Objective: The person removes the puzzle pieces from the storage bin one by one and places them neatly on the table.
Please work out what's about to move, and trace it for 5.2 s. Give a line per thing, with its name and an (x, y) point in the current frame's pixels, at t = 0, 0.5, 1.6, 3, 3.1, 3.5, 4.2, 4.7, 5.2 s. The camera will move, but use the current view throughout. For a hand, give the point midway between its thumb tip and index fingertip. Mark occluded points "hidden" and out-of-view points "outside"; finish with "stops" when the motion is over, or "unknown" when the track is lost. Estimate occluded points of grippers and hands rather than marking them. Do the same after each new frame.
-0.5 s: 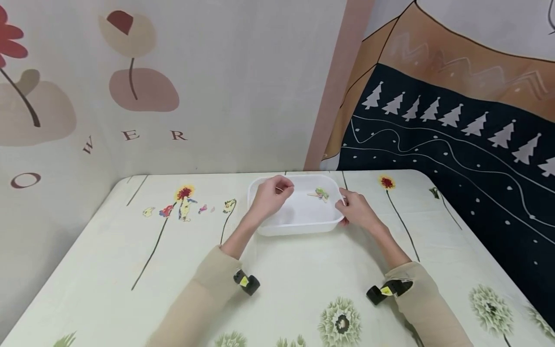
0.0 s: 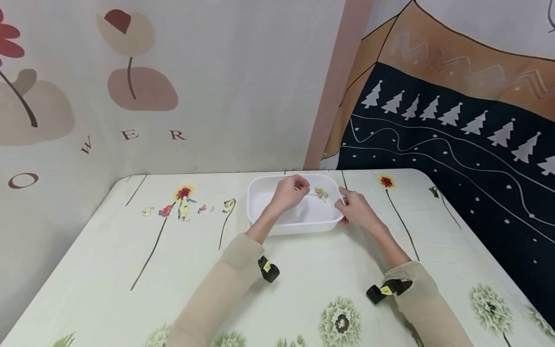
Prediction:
small pink puzzle piece: (318, 195) hidden hidden (302, 187) (300, 187) (274, 188) (234, 203) (227, 221) (225, 225)
left hand: (301, 188) (310, 193) (309, 202) (293, 189) (288, 189) (265, 190) (224, 206) (217, 223) (215, 227)

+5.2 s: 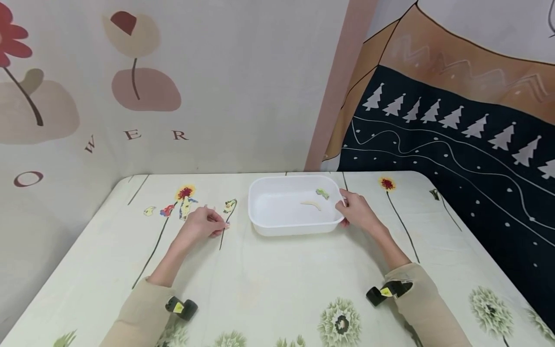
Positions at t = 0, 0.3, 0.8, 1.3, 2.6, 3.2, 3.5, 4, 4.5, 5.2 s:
long curved purple puzzle piece: (311, 203) (311, 203) (311, 203) (311, 203) (311, 203) (311, 203) (314, 204) (313, 194) (312, 192) (283, 191)
left hand: (216, 227) (215, 223) (227, 206) (254, 196) (302, 194) (297, 202) (298, 204) (302, 193) (297, 191) (274, 176)

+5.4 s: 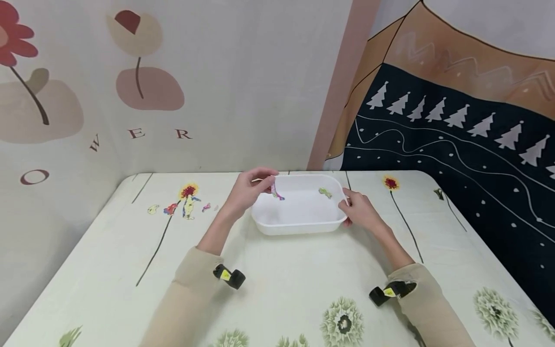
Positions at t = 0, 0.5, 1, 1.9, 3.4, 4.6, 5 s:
long curved purple puzzle piece: (276, 193) (244, 203) (220, 220) (211, 228) stops
left hand: (267, 177) (238, 187) (217, 206) (208, 215) (274, 190) (316, 189) (314, 195)

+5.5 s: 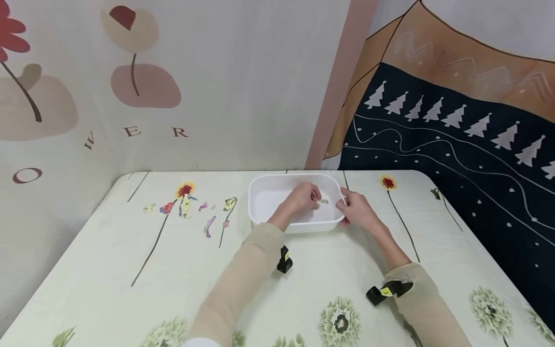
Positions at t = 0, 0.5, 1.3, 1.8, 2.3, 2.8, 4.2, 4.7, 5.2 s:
green leaf-shaped puzzle piece: (317, 198) (310, 197) (298, 196) (263, 198) (228, 205) (199, 222) hidden (191, 226) (191, 226)
left hand: (311, 204) (311, 206) (291, 197) (254, 200) (217, 207) (187, 224) (202, 206) (248, 194) (287, 191)

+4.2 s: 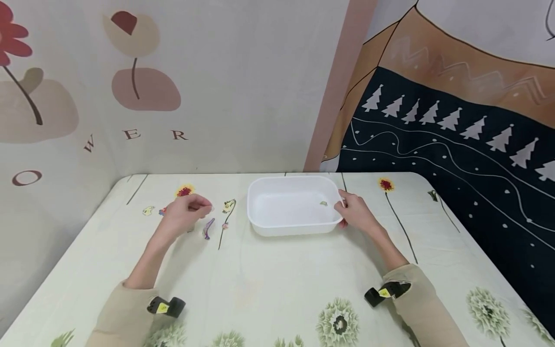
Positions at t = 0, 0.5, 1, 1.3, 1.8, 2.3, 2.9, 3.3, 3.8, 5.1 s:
tiny green puzzle piece: (323, 203) (323, 203) (323, 203) (323, 203) (323, 203) (323, 203) (323, 203) (323, 202) (323, 202) (251, 195)
left hand: (202, 208) (247, 196) (286, 193) (300, 190) (315, 191) (319, 198) (317, 209) (316, 211) (316, 202) (244, 194)

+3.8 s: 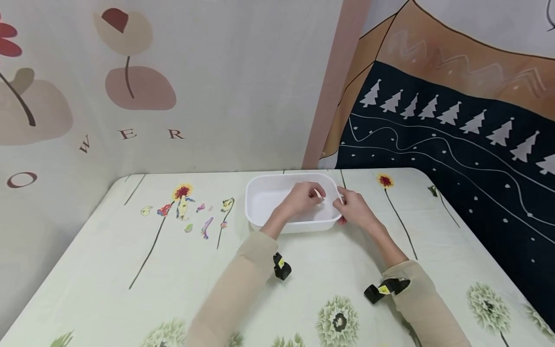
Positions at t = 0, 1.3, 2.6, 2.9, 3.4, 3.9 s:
tiny green puzzle piece: (322, 200) (249, 194) (174, 226) (170, 228) stops
left hand: (314, 200) (242, 193) (164, 227) (159, 231) (157, 232) (151, 230)

